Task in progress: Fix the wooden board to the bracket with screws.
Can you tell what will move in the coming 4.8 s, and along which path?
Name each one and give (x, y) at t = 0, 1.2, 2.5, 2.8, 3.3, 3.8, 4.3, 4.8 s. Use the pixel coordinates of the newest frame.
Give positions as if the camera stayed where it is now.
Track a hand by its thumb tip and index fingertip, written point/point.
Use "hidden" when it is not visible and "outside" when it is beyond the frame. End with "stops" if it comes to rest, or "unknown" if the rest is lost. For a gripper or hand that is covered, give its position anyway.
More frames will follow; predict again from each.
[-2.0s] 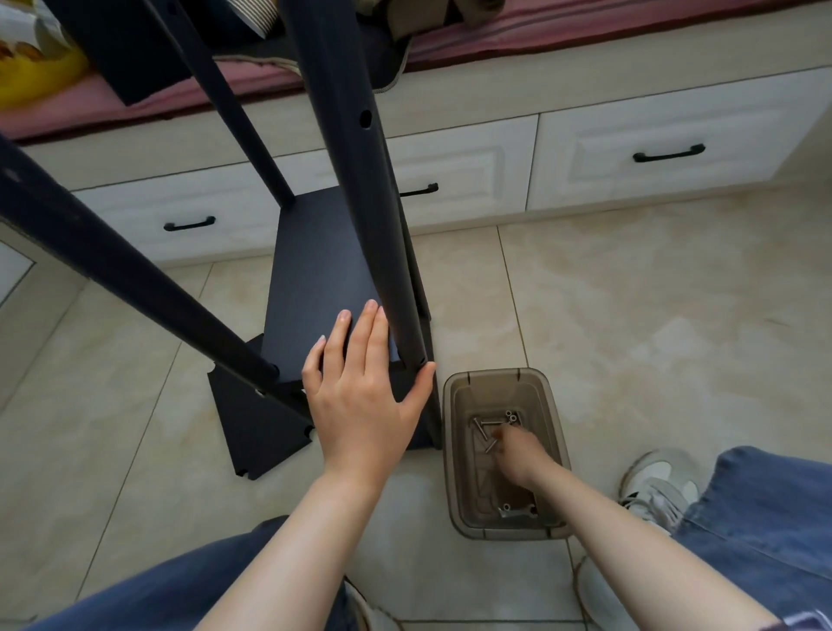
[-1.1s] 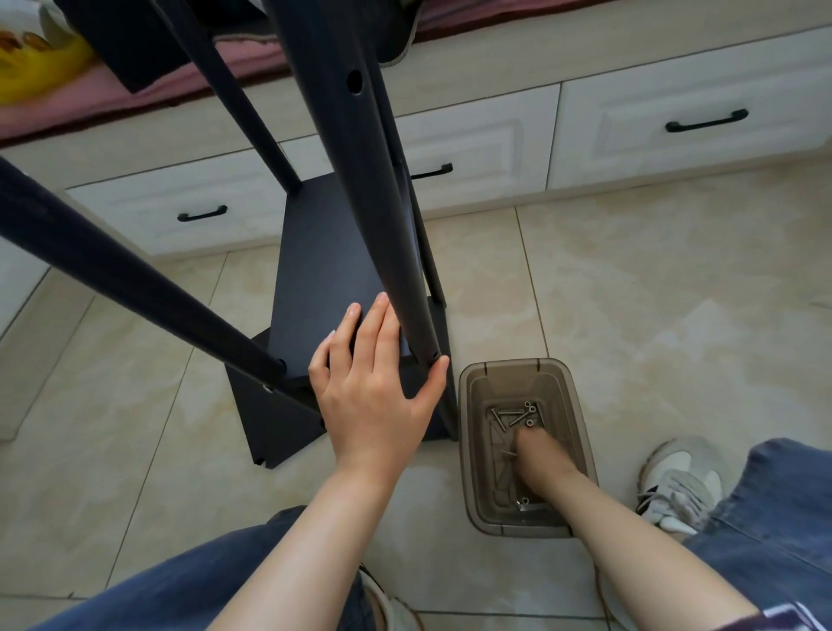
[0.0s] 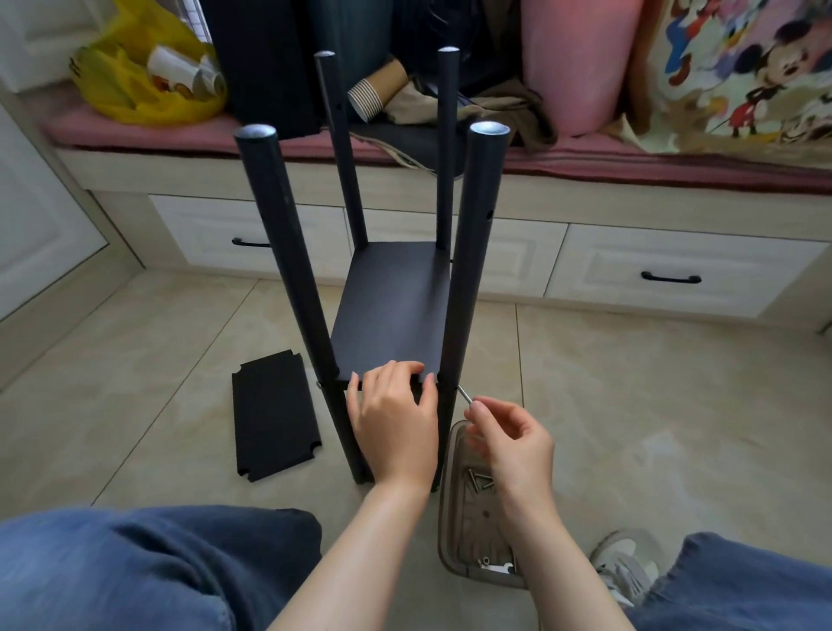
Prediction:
left hand: (428, 376)/(420, 371) (438, 373)/(443, 376) (441, 376)/(444, 379) (440, 376)/(442, 381) (436, 379)/(443, 381) (437, 378)/(441, 377) (436, 373)/(443, 374) (441, 371)/(447, 371)
right hand: (474, 405)/(473, 401) (467, 409)/(470, 401) (461, 396)/(460, 389) (461, 394)/(464, 396) (454, 396)/(458, 396) (455, 396)/(463, 394) (462, 400)/(462, 396) (468, 396)/(465, 385)

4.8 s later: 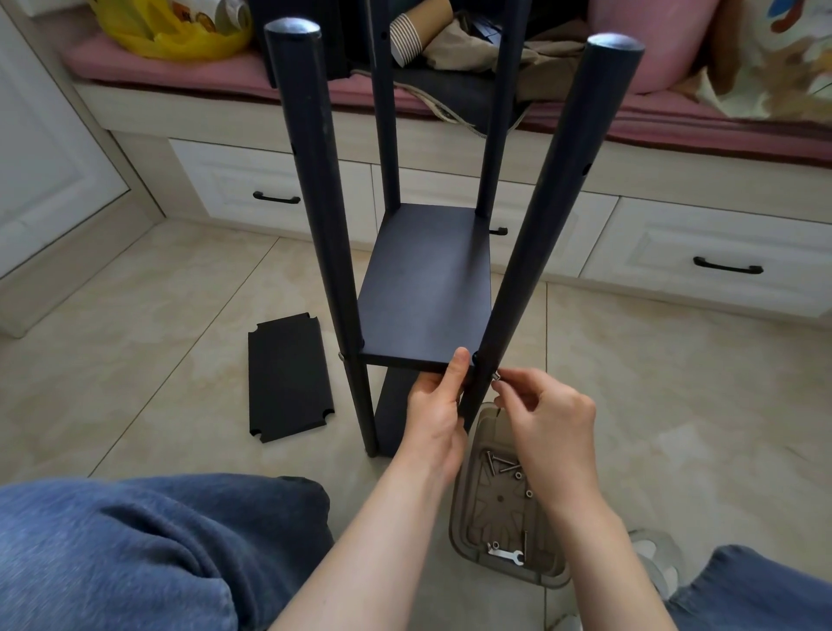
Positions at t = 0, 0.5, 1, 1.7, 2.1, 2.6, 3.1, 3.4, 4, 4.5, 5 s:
black shelf rack with four poles: (426, 285) (428, 286) (430, 286) (430, 285) (428, 286) (429, 285) (417, 287) stops
silver screw: (495, 376) (496, 379) (498, 379) (499, 376) (493, 377) (496, 376) (479, 381) (474, 384) hidden hidden hidden
left hand: (471, 353)/(476, 353) (470, 368)/(477, 361) (471, 366)/(478, 358) (470, 363)/(474, 356) (467, 364)/(469, 356) (469, 365)/(470, 357) (449, 384)/(448, 377) (476, 389)/(448, 343) (471, 380)/(457, 346) (471, 377)/(461, 322) (467, 377)/(443, 346)
right hand: (499, 383)/(495, 371) (496, 384)/(494, 378) (498, 383)/(502, 384) (499, 381)/(501, 379) (495, 379)/(494, 379) (495, 377)/(500, 369) (477, 377)/(473, 343) (471, 377)/(470, 349) (464, 324)/(454, 340) (463, 333)/(455, 341) (516, 428)/(512, 436)

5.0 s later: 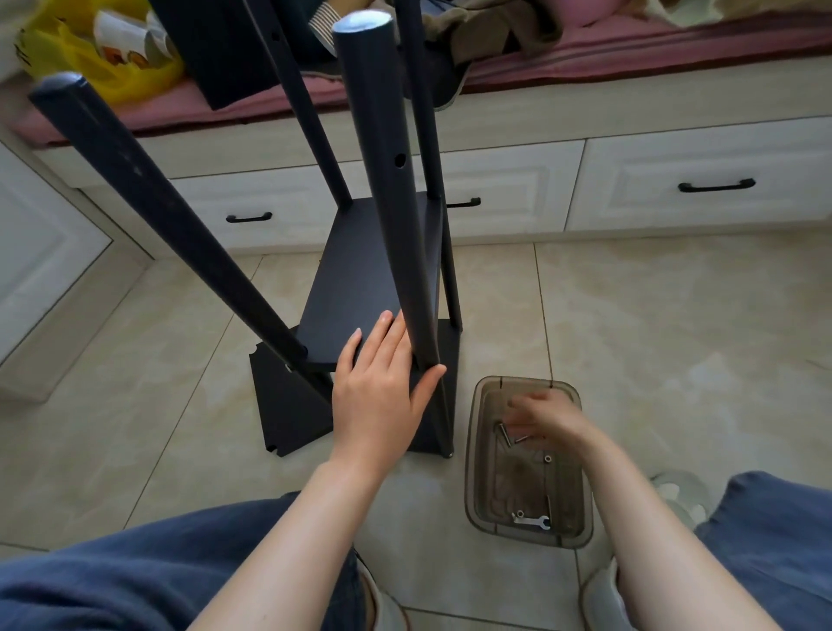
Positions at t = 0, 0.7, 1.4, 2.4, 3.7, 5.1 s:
black shelf rack with four poles: (367, 282) (379, 281) (381, 280) (368, 285) (266, 322) (344, 361)
left hand: (436, 361)/(414, 335) (434, 355)/(410, 324) (435, 353)/(413, 326) (446, 363)/(428, 305) (285, 370)/(265, 340) (358, 414)/(348, 393)
right hand: (513, 398)/(511, 407) (537, 437)/(537, 434) (532, 441)/(529, 449) (454, 361)/(451, 364) (335, 338)/(336, 340) (393, 373)/(398, 377)

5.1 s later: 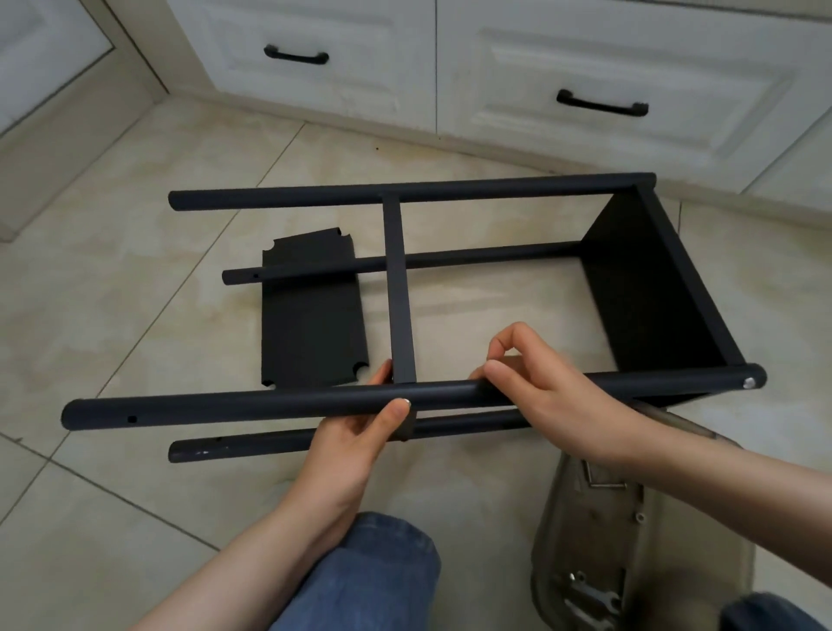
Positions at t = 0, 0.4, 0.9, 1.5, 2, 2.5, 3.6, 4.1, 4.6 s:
black shelf rack with four poles: (403, 312) (387, 344) (393, 330) (388, 335) (388, 350) stops
left hand: (407, 403)/(393, 358) (398, 447)/(393, 413) (411, 433)/(417, 434) (419, 448)/(342, 472) (418, 490)/(421, 407) (423, 488)/(420, 414) (424, 492)/(423, 417) stops
right hand: (481, 358)/(489, 367) (474, 393)/(479, 401) (480, 382)/(486, 389) (474, 402)/(485, 410) (471, 443)/(477, 447) (424, 434)/(423, 433) (415, 451)/(412, 458) (409, 458)/(413, 468) (412, 459)/(409, 464)

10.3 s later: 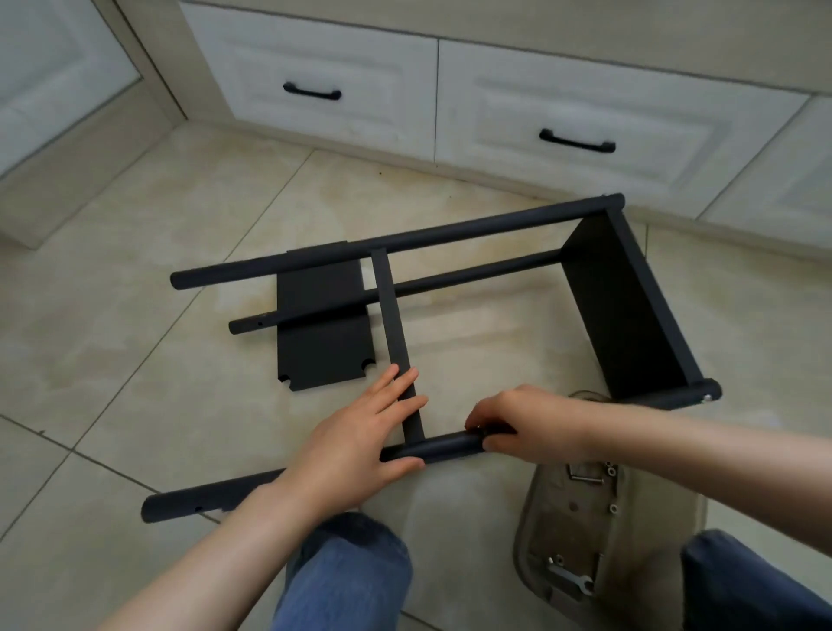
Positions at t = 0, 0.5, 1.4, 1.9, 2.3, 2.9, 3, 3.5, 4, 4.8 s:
black shelf rack with four poles: (398, 341) (397, 343) (406, 326) (386, 238) (355, 144) (301, 162) (270, 182) (255, 270) (198, 280) (206, 361)
silver screw: hidden (418, 461) (423, 402) (402, 264) (375, 195) (214, 325) (159, 373) (6, 466) outside hidden
left hand: (427, 455)/(432, 386) (378, 460)/(380, 474) (362, 393)/(371, 395) (336, 223)/(336, 230) (308, 80)/(299, 92) (187, 142)/(187, 149) (140, 186)/(139, 190) outside outside outside
right hand: (480, 440)/(463, 430) (493, 439)/(469, 425) (496, 382)/(476, 370) (475, 279)/(470, 274) (438, 252)/(432, 238) (512, 203)/(505, 219) (518, 194)/(516, 204) (489, 148)/(498, 114) (474, 209)/(475, 194) (520, 362)/(456, 344)

